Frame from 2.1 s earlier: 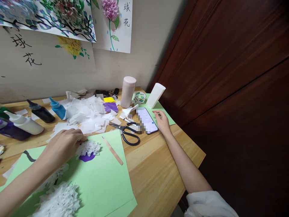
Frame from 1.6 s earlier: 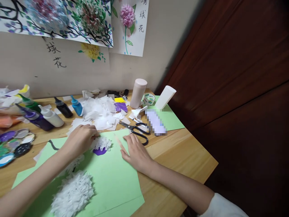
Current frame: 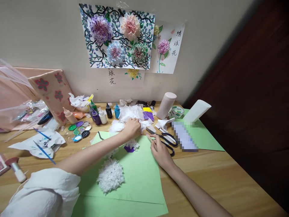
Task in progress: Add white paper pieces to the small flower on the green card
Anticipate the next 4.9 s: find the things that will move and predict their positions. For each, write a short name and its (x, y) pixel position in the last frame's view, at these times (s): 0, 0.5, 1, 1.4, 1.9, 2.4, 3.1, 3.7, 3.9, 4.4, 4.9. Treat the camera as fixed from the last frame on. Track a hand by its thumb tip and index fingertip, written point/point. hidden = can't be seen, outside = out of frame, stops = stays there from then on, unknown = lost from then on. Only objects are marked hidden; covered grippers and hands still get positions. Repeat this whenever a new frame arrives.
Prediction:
wooden craft stick: (151, 140) (150, 141) (153, 152) (152, 157) (146, 153) (147, 149) (144, 159) (145, 152) (144, 152) (166, 159) (198, 139)
small white tissue paper piece: hidden (131, 136) (133, 146) (134, 150) (135, 148) (135, 146) (133, 150) hidden hidden hidden hidden
left hand: (143, 130)/(142, 125) (133, 138)/(132, 139) (132, 147)/(131, 148) (131, 146)/(131, 148) (132, 145)/(132, 145) (126, 135)/(128, 136) (124, 135)/(128, 137) (124, 135)/(127, 137) (125, 135)/(127, 136) (125, 133)/(126, 134) (125, 134)/(126, 137)
right hand: (153, 144)/(150, 138) (153, 138)/(148, 133) (151, 148)/(144, 153) (147, 152)/(142, 159) (140, 150)/(139, 155) (141, 145)/(140, 152) (139, 154)/(136, 159) (138, 148)/(138, 155) (138, 148)/(137, 153) (155, 150)/(152, 148) (189, 134)/(189, 138)

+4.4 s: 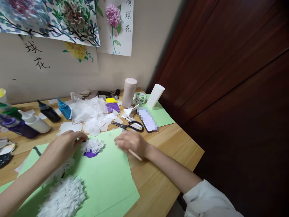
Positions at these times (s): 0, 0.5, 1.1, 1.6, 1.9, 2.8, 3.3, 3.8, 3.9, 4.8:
wooden craft stick: (132, 153) (158, 121) (162, 119) (162, 119) (162, 120) (129, 146) stops
right hand: (119, 147)/(116, 146) (151, 118)/(151, 122) (157, 115)/(154, 119) (156, 115)/(155, 121) (155, 117)/(154, 121) (152, 116)/(149, 115) (156, 118)/(151, 117) (151, 124)/(145, 122) (151, 125)/(145, 122) (153, 121)/(150, 116)

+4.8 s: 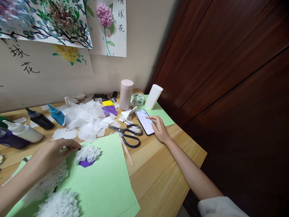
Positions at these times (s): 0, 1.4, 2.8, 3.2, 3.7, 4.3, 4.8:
right hand: (152, 124)/(149, 118) (157, 124)/(150, 126) (155, 124)/(148, 122) (155, 122)/(155, 116) (154, 130)/(156, 124) (151, 127)/(156, 122) (153, 120)/(147, 117)

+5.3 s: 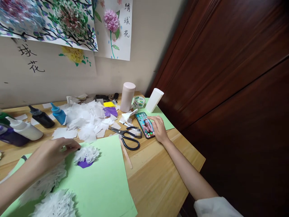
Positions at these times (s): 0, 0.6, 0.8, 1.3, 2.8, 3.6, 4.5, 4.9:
right hand: (153, 122)/(147, 119) (152, 117)/(147, 116) (155, 119)/(150, 119) (159, 122)/(156, 124) (151, 120)/(155, 122) (153, 135)/(156, 127) (154, 135)/(155, 127) (152, 134)/(155, 126)

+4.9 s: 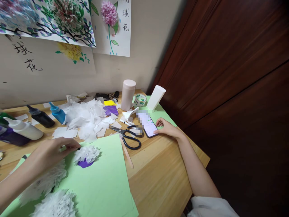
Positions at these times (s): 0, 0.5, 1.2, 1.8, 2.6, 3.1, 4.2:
right hand: (153, 132)/(157, 125) (152, 129)/(156, 123) (159, 131)/(157, 125) (153, 122)/(148, 119) (153, 125)/(147, 123) stops

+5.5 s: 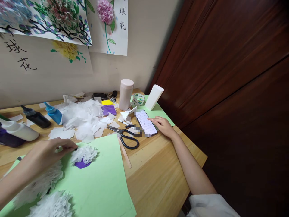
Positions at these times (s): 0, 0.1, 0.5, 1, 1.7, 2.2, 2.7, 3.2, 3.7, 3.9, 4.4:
right hand: (152, 120)/(147, 119) (154, 119)/(148, 119) (156, 118)/(151, 123) (154, 121)/(151, 127) (154, 127)/(158, 136) (157, 120)/(155, 128) (152, 130)/(154, 137) (158, 125)/(162, 133) (155, 128)/(165, 134) (154, 128)/(162, 136) (154, 128)/(158, 136)

